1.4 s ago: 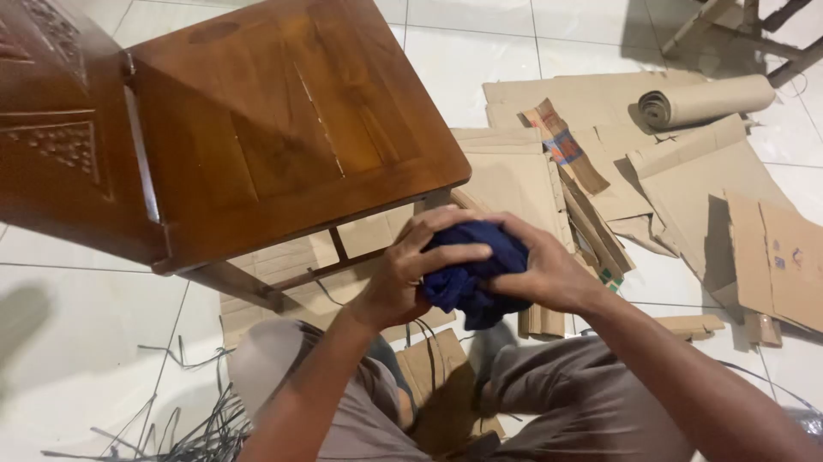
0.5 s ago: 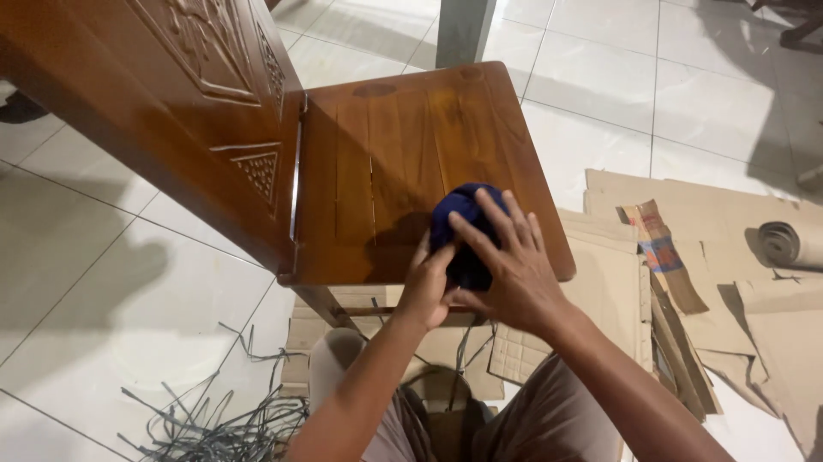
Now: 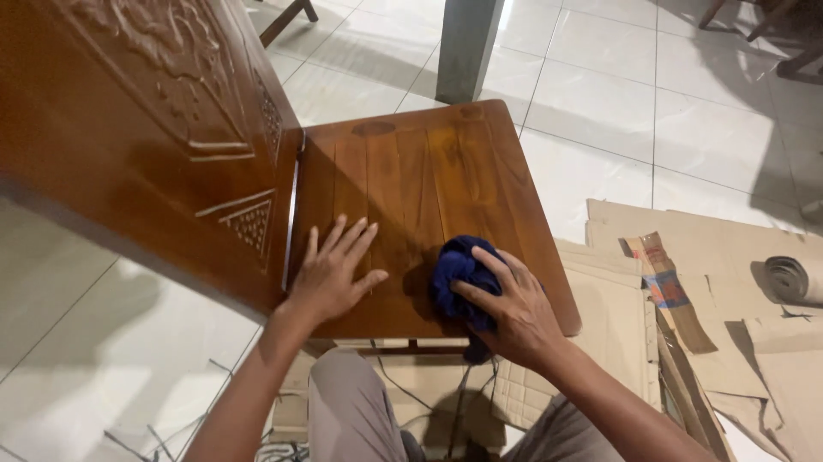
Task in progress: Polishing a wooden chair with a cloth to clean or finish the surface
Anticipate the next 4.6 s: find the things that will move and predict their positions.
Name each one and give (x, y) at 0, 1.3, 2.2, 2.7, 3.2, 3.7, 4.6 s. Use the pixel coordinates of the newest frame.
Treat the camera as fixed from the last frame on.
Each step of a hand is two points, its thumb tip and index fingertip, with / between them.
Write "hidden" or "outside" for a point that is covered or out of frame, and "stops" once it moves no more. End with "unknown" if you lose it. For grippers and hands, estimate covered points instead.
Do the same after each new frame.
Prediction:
dark blue cloth: (468, 282) (470, 291) (494, 237) (501, 238) (505, 242) (494, 272) (506, 236)
left hand: (390, 268)/(377, 226) (386, 270)/(376, 233) (386, 271)/(376, 237) (433, 288)/(415, 239) (442, 295)/(428, 251) stops
right hand: (477, 322)/(456, 287) (457, 329)/(460, 301) (469, 270)/(474, 233) (490, 271)/(488, 235) (478, 266)/(502, 199) (487, 304)/(469, 263) (482, 253)/(480, 215)

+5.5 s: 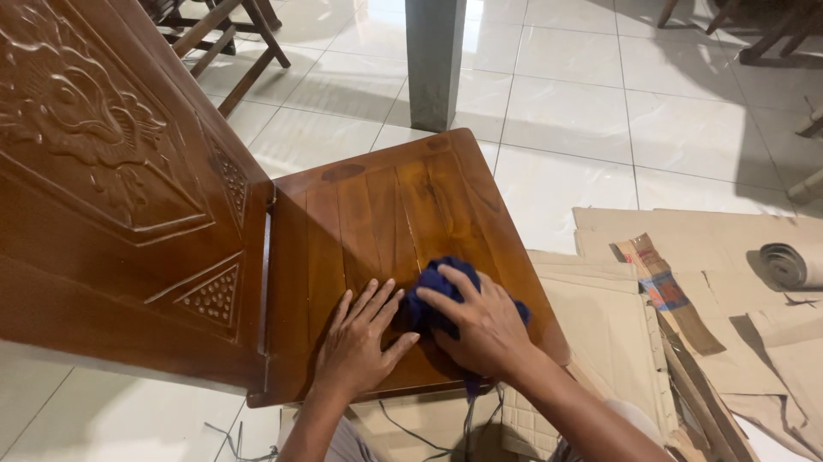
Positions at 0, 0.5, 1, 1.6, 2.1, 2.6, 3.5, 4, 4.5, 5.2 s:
dark blue cloth: (450, 298) (466, 276) (466, 256) (455, 214) (438, 189) (434, 175) (451, 156) (438, 148) (453, 131) (382, 157)
left hand: (416, 335)/(398, 296) (417, 336)/(401, 295) (402, 289)/(399, 267) (399, 236)/(378, 208) (399, 234)/(378, 204) (399, 234)/(377, 204) (400, 234)/(379, 205) (400, 230)/(377, 199) (399, 229)/(377, 200) (375, 222)/(348, 194)
right hand: (437, 332)/(421, 293) (450, 306)/(438, 267) (452, 284)/(438, 245) (441, 238)/(432, 202) (429, 215)/(414, 179) (424, 195)/(412, 162) (435, 169)/(432, 139) (423, 163)/(419, 132) (434, 134)/(438, 107) (370, 175)/(361, 148)

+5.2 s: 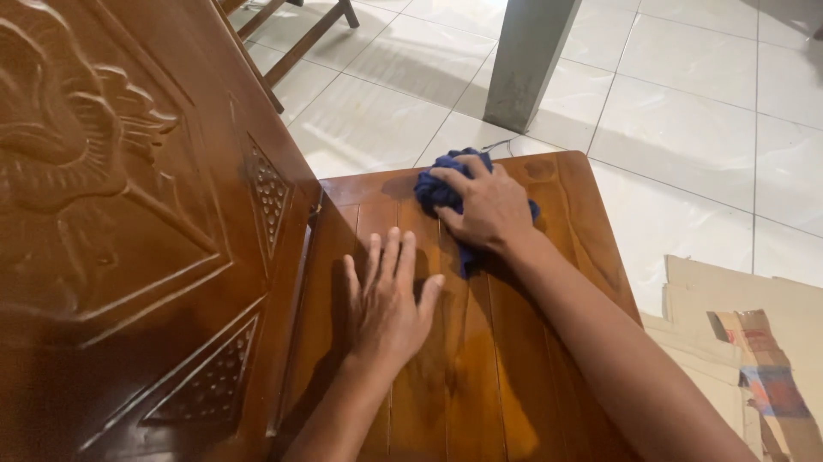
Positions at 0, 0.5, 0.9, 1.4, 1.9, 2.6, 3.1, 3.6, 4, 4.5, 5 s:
dark blue cloth: (459, 190) (468, 249) (438, 185) (418, 174) (370, 175) (354, 230) (431, 256) (432, 338) (478, 355) (470, 374) (477, 420)
left hand: (439, 277)/(411, 235) (410, 274)/(401, 238) (411, 274)/(399, 238) (411, 271)/(393, 237) (413, 274)/(399, 248) (404, 323)/(406, 317) (402, 436)/(369, 383) (382, 440)/(355, 398) (393, 446)/(360, 403) (390, 448)/(365, 408) (387, 441)/(364, 402)
right hand: (441, 210)/(435, 174) (464, 283)/(448, 240) (415, 204)/(411, 164) (397, 185)/(396, 150) (352, 194)/(347, 159) (343, 265)/(329, 236) (416, 287)/(405, 250) (420, 379)/(402, 341) (463, 392)/(449, 349) (450, 414)/(437, 372) (476, 461)/(455, 414)

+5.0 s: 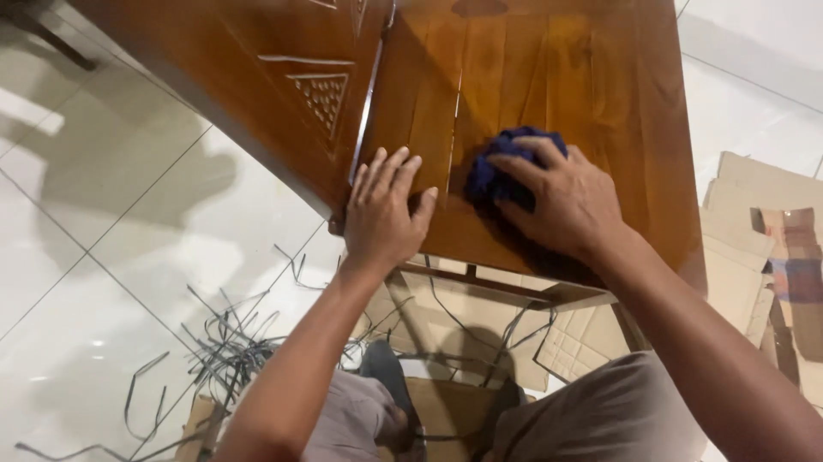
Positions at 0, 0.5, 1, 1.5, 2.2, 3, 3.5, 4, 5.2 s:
dark blue cloth: (516, 169) (484, 105) (436, 65) (429, 45) (399, 161) (433, 168) (496, 162) (546, 187) (583, 218)
left hand: (434, 191)/(420, 160) (439, 194)/(425, 158) (429, 188)/(424, 164) (428, 182)/(423, 165) (368, 241)/(372, 252) (415, 187)/(402, 149) (421, 199)/(415, 165) (428, 200)/(424, 164) (434, 207)/(423, 167)
right hand: (507, 206)/(498, 162) (467, 133)/(461, 93) (415, 86)/(414, 56) (392, 66)/(394, 43) (381, 202)/(369, 168) (409, 204)/(398, 167) (479, 192)/(478, 149) (530, 221)/(522, 179) (559, 246)/(557, 203)

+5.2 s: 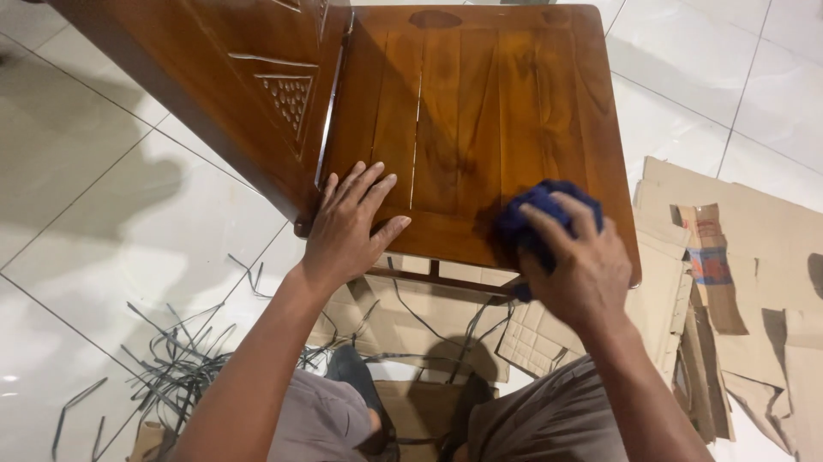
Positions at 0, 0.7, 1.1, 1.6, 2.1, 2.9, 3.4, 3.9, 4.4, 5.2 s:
dark blue cloth: (550, 225) (467, 214) (441, 193) (415, 178) (340, 124) (332, 131) (319, 101) (337, 92) (342, 49) (309, 27)
left hand: (408, 220)/(395, 179) (404, 222)/(395, 180) (393, 228)/(391, 193) (380, 225)/(380, 213) (256, 161)/(258, 129) (301, 158)/(261, 133) (297, 142)/(231, 131) (289, 134)/(205, 135) (299, 138)/(205, 140) (280, 116)/(241, 94)
right hand: (529, 252)/(526, 211) (455, 248)/(445, 204) (425, 226)/(413, 183) (401, 213)/(389, 164) (332, 113)/(342, 76) (320, 147)/(338, 107) (309, 112)/(326, 78) (328, 87)/(347, 56) (335, 35)/(353, 7) (298, 16)/outside

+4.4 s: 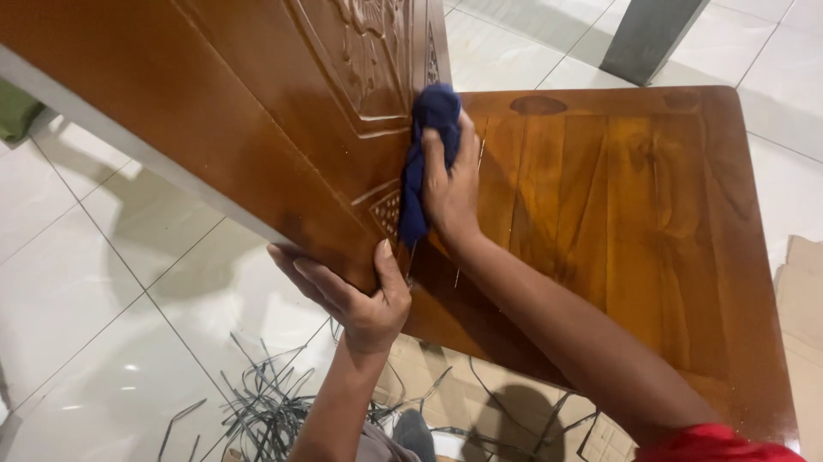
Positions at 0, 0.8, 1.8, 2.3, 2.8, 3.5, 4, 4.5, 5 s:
dark blue cloth: (431, 148) (401, 130) (421, 73) (440, 54) (432, 39) outside (401, 8) (377, 118) (342, 153)
left hand: (381, 235)/(299, 254) (366, 216)/(333, 199) (372, 205)/(365, 176) (372, 199)/(363, 171) (373, 194)/(365, 167) (366, 196)/(364, 173) (365, 198)/(368, 175) (368, 194)/(366, 172) (334, 228)/(237, 205)
right hand: (425, 137)/(445, 108) (392, 121)/(422, 77) (416, 66)/(437, 33) (442, 44)/(462, 13) (430, 29)/outside outside (398, 52)/outside (385, 170)/(359, 145) (362, 204)/(329, 207)

